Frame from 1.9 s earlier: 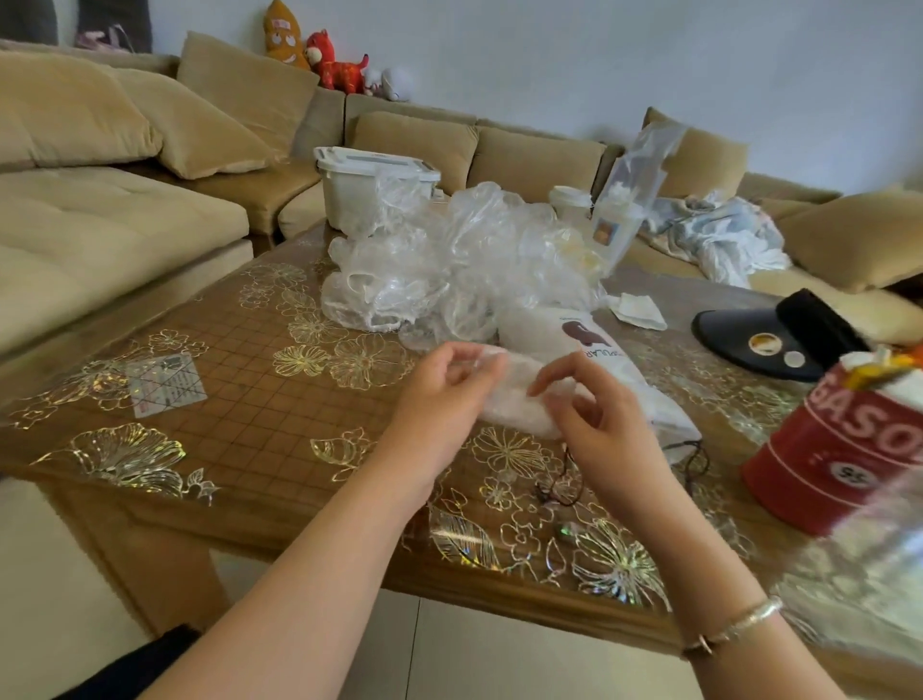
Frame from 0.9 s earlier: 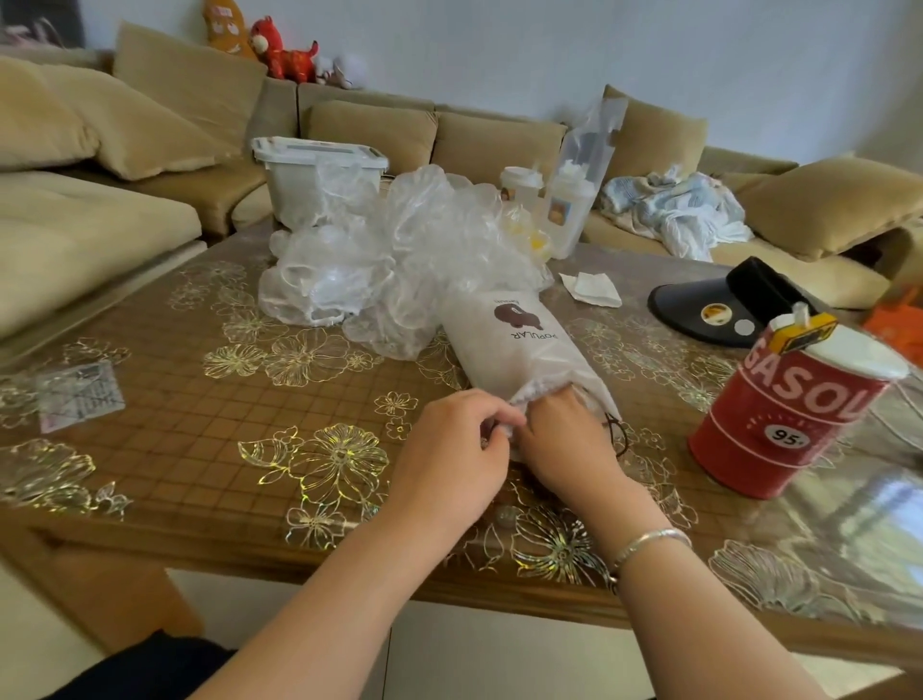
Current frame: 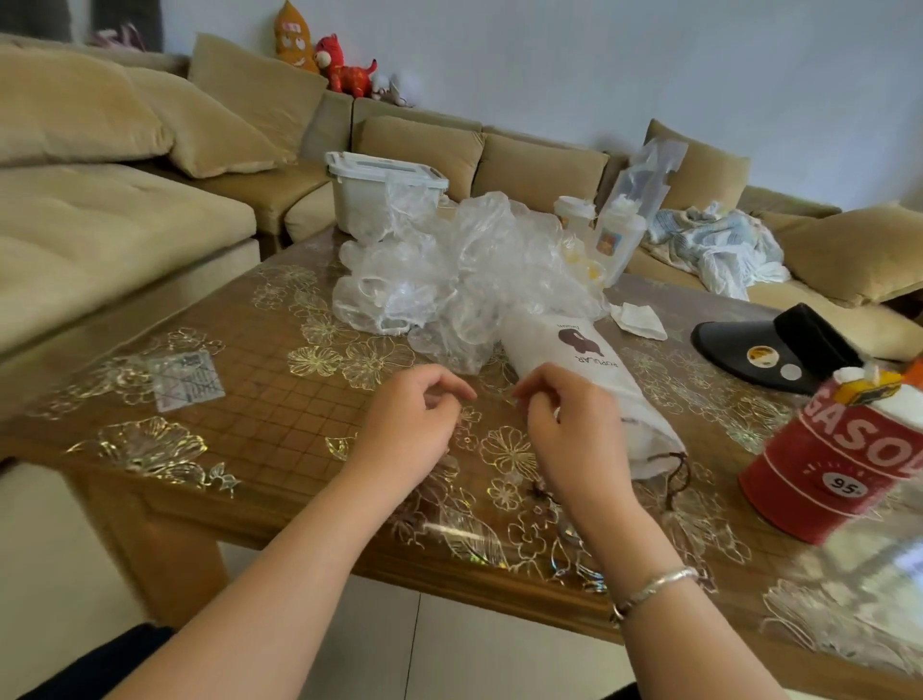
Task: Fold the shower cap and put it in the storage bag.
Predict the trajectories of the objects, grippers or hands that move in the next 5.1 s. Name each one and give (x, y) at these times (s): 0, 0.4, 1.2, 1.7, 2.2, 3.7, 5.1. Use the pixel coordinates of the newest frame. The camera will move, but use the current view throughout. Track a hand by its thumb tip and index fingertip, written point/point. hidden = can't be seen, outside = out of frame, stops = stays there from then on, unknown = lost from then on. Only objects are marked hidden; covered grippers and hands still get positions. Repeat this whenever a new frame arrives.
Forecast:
clear plastic shower cap: hidden hidden (414, 323) (431, 374) (459, 387) (411, 399) (401, 428)
left hand: (452, 393)/(480, 397) (310, 354)/(338, 351) (317, 336)/(333, 322) (414, 363)/(416, 372) (428, 376)/(444, 372) (352, 328)/(357, 369) (374, 394)/(374, 371)
right hand: (542, 397)/(512, 395) (393, 351)/(390, 328) (421, 309)/(416, 291) (483, 362)/(470, 339) (470, 376)/(464, 391) (477, 371)/(465, 395) (436, 419)/(439, 408)

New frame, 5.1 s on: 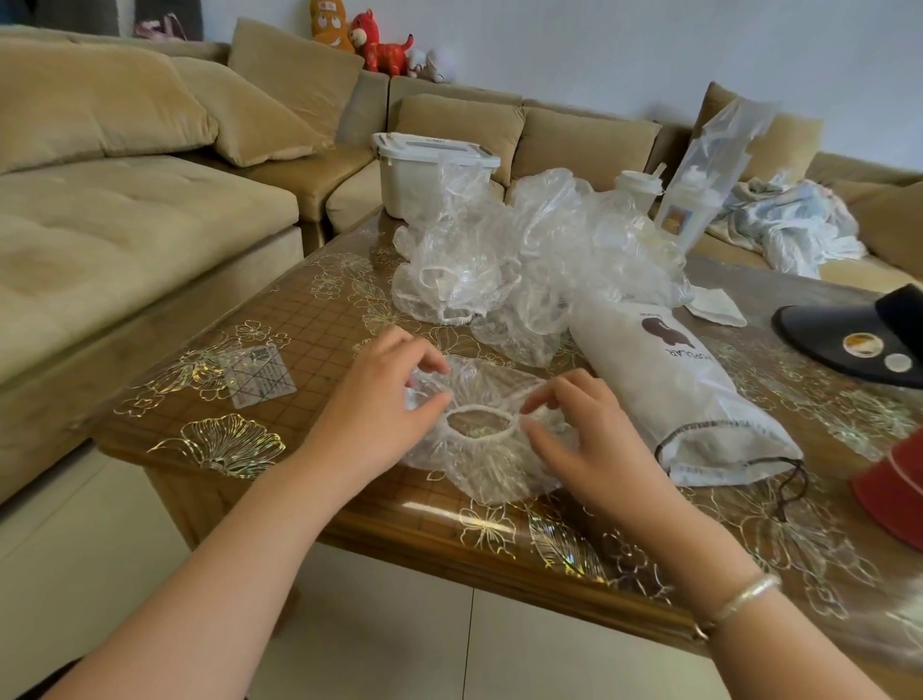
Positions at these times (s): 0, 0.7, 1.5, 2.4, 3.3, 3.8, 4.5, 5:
clear plastic shower cap: (482, 429) (481, 400) (460, 400) (456, 391) (454, 385) (445, 381) stops
left hand: (452, 392)/(451, 367) (438, 404)/(438, 401) (402, 360)/(384, 335) (443, 364)/(434, 334) (444, 391)/(457, 390) (442, 391)/(429, 366) (429, 379)/(422, 360) (445, 402)/(441, 396)
right hand: (519, 420)/(521, 407) (533, 400)/(530, 432) (515, 387)/(528, 400) (551, 366)/(567, 321) (481, 436)/(469, 421) (458, 375)/(477, 352) (466, 440)/(441, 395) (469, 406)/(446, 388)

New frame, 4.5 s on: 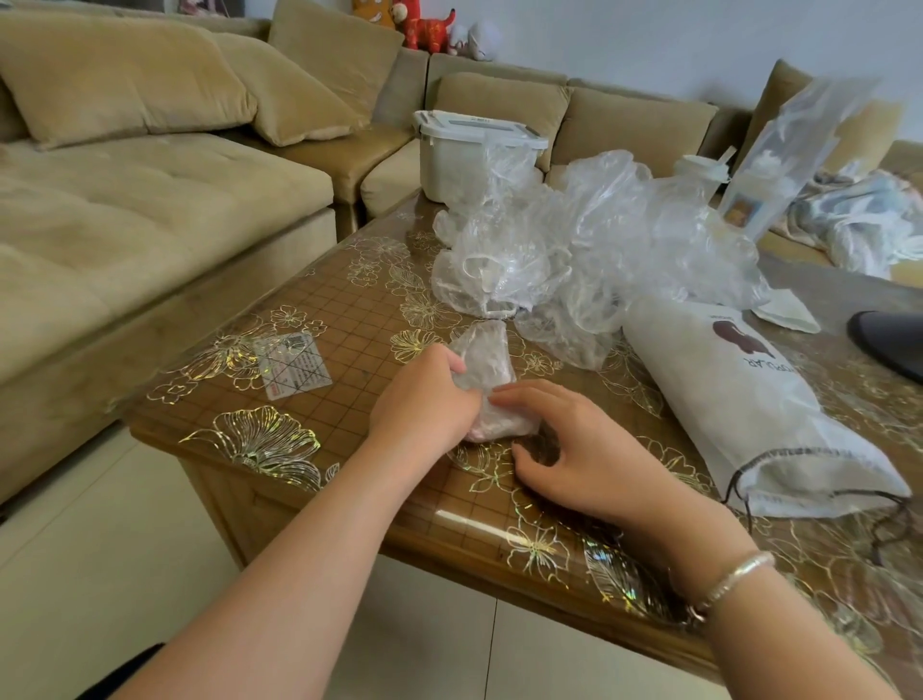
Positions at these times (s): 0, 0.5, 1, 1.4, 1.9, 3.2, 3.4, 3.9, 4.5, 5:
white drawstring storage bag: (753, 404) (753, 404) (753, 404) (753, 404) (753, 404) (771, 400) (778, 395) (750, 391) (768, 395) (768, 395)
clear plastic shower cap: (489, 382) (490, 376) (504, 409) (516, 406) (506, 406) (809, 486) (800, 475) hidden hidden hidden
left hand: (472, 377)/(465, 357) (492, 405)/(488, 398) (475, 378)/(464, 416) (512, 375)/(502, 337) (510, 399)/(482, 348) (749, 458)/(752, 448) (778, 447)/(771, 449) (729, 449)/(732, 451) (698, 432)/(698, 441) (503, 355)/(508, 363)
right hand: (512, 448)/(486, 396) (516, 410)/(492, 389) (531, 378)/(525, 400) (516, 373)/(519, 393) (505, 384)/(521, 397) (837, 501)/(802, 494) (783, 475)/(768, 475) (711, 454)/(694, 460) (810, 470)/(763, 469) (581, 362)/(573, 347)

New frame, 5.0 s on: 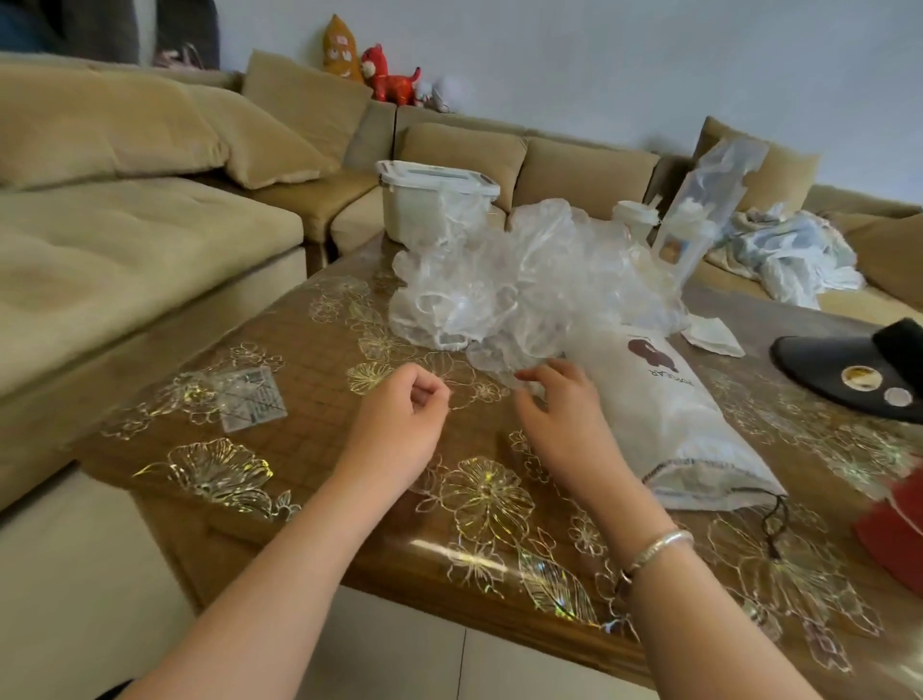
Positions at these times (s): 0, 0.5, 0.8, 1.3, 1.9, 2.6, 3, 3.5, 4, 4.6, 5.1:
clear plastic shower cap: (515, 354) (490, 355) (506, 386) (516, 416) (508, 426) (487, 443) (499, 442) (469, 435) (468, 433) (461, 410) (456, 435)
left hand: (443, 383)/(448, 390) (448, 385)/(436, 360) (497, 381)/(499, 383) (486, 388)/(493, 422) (444, 367)/(432, 420) (418, 371)/(419, 416) (463, 404)/(458, 410) (399, 399)/(379, 354) (449, 452)/(442, 432) (405, 412)/(400, 421) (394, 397)/(376, 414)
right hand: (516, 388)/(512, 374) (523, 356)/(498, 354) (565, 362)/(550, 339) (587, 395)/(562, 423) (556, 412)/(541, 420) (560, 366)/(558, 428) (562, 383)/(564, 418) (547, 410)/(569, 429) (508, 467)/(517, 430) (522, 415)/(512, 438) (522, 408)/(538, 436)

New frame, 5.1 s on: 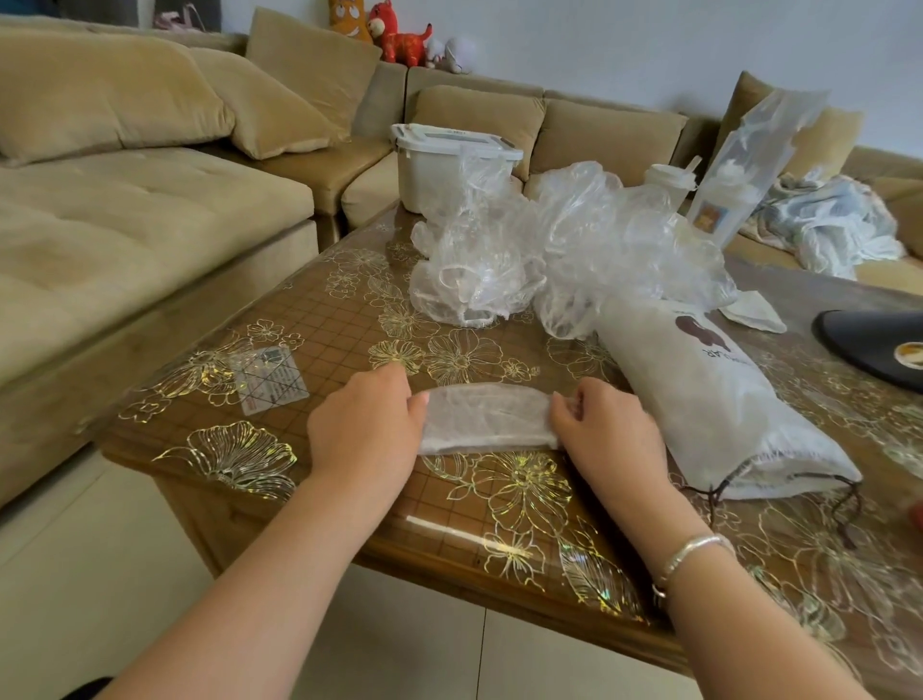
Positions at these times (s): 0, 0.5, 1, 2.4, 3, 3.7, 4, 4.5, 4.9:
clear plastic shower cap: (487, 417) (506, 412) (497, 416) (516, 385) (530, 418) (517, 402) (521, 404) (510, 396) (524, 397)
left hand: (423, 377)/(405, 396) (494, 420)/(502, 379) (490, 419)/(497, 383) (501, 387)/(504, 363) (517, 406)/(536, 405) (501, 401)/(489, 381) (497, 398)/(492, 380) (491, 401)/(459, 354) (542, 431)/(526, 387)
right hand: (559, 389)/(577, 420) (529, 386)/(512, 356) (504, 410)/(502, 366) (578, 390)/(611, 313) (548, 472)/(526, 462) (531, 406)/(548, 380) (530, 459)/(511, 400) (507, 454)/(495, 401) (541, 423)/(537, 396)

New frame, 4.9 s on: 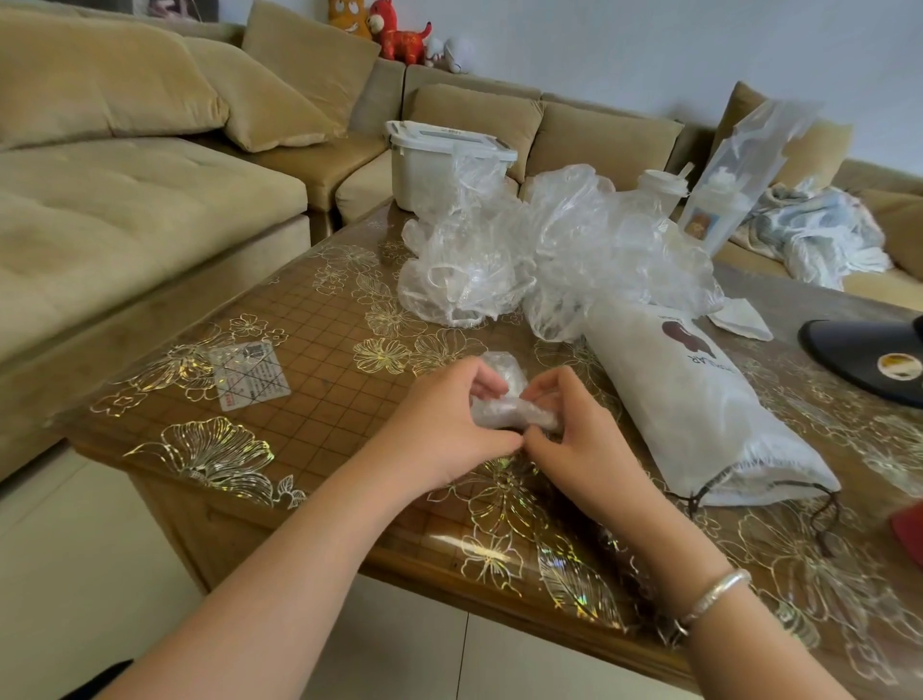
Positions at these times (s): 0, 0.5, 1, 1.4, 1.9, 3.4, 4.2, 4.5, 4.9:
clear plastic shower cap: (508, 398) (501, 416) (525, 394) (694, 408) (765, 492) hidden hidden hidden hidden
clear plastic shower cap: hidden (455, 286) (455, 286) (455, 286) (455, 286) (455, 286) (455, 286) (457, 311) (525, 384)
left hand: (524, 434)/(510, 389) (486, 413)/(476, 381) (520, 379)/(503, 374) (685, 380)/(642, 364) (718, 461)/(708, 464) (521, 393)/(529, 400) (405, 328)/(421, 329) (445, 297)/(398, 273) (517, 361)/(514, 342)
right hand: (524, 426)/(521, 399) (517, 400)/(527, 389) (545, 380)/(556, 373) (722, 401)/(746, 378) (800, 507)/(766, 494) (610, 388)/(579, 396) (447, 313)/(442, 279) (530, 307)/(506, 293) (574, 378)/(572, 376)

